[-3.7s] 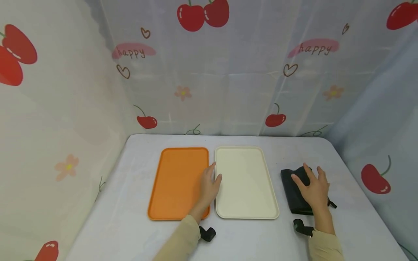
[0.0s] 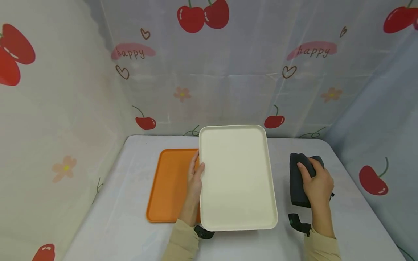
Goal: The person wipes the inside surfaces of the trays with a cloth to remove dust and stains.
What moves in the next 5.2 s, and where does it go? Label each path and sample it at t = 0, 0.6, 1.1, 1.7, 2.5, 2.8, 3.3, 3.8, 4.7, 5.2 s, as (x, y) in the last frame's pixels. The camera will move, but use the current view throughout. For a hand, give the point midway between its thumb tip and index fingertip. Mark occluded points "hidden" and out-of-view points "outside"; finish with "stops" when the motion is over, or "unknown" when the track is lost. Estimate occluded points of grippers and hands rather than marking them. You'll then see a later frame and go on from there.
cream rectangular tray: (236, 176) (239, 178) (240, 178) (243, 179) (246, 180) (247, 181) (247, 181) (246, 181) (239, 179) (239, 178)
dark grey cloth: (308, 180) (300, 159) (279, 155) (275, 155) (254, 155) (242, 155) (234, 156) (237, 156) (270, 157) (272, 158)
left hand: (203, 156) (206, 157) (207, 158) (211, 159) (214, 159) (215, 160) (215, 160) (214, 159) (207, 158) (207, 157)
right hand: (306, 161) (296, 139) (274, 136) (270, 136) (247, 136) (234, 137) (225, 139) (229, 138) (263, 138) (268, 139)

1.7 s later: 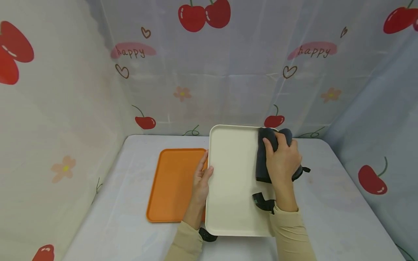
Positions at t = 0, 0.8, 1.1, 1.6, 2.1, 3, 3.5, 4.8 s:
dark grey cloth: (276, 155) (255, 155) (243, 155) (236, 156) (239, 156) (271, 157) (273, 158) (247, 160)
right hand: (271, 136) (248, 136) (235, 137) (226, 139) (230, 138) (264, 138) (269, 139) (238, 141)

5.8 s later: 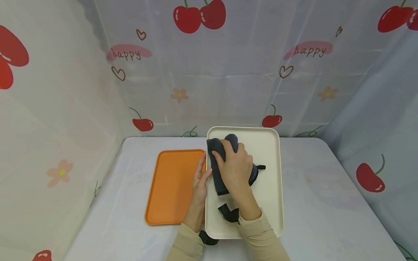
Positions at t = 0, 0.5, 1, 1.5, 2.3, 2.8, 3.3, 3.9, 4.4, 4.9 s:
dark grey cloth: (229, 164) (229, 164) (236, 163) (261, 161) (268, 163) (261, 164) (240, 166) (228, 169) (229, 169) (238, 168)
right hand: (219, 147) (218, 147) (226, 146) (253, 143) (263, 144) (253, 145) (231, 148) (218, 151) (218, 151) (228, 149)

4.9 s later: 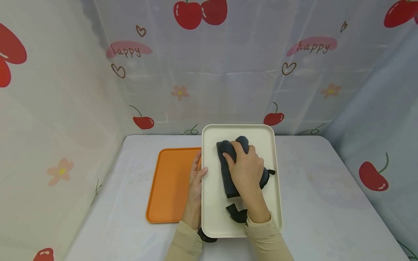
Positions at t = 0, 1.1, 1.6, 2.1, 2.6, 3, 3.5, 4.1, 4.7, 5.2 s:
dark grey cloth: (240, 167) (271, 168) (256, 168) (234, 171) (225, 173) (226, 174) (237, 173) (266, 172) (272, 174) (261, 174)
right hand: (230, 148) (263, 147) (246, 149) (224, 152) (214, 156) (214, 156) (225, 154) (256, 152) (263, 153) (251, 153)

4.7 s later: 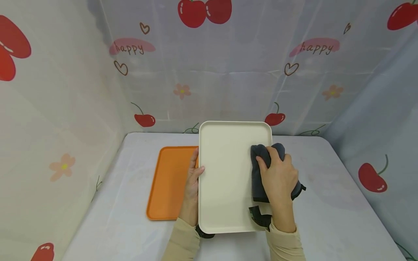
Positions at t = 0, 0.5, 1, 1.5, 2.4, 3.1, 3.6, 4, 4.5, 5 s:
dark grey cloth: (273, 173) (262, 173) (240, 174) (227, 177) (229, 177) (266, 179) (269, 182) (259, 182) (236, 181) (225, 183)
right hand: (264, 153) (253, 153) (229, 155) (215, 159) (218, 159) (256, 159) (261, 161) (251, 161) (226, 162) (213, 164)

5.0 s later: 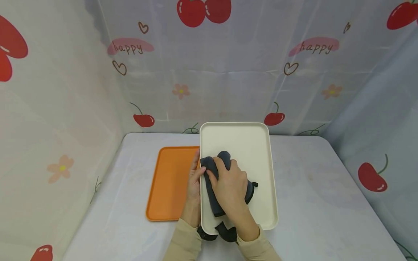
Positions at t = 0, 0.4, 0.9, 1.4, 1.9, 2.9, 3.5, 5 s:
dark grey cloth: (225, 183) (225, 183) (242, 182) (266, 181) (267, 183) (241, 189) (222, 196) (259, 189)
right hand: (213, 165) (213, 165) (231, 163) (256, 162) (259, 163) (231, 170) (208, 178) (248, 170)

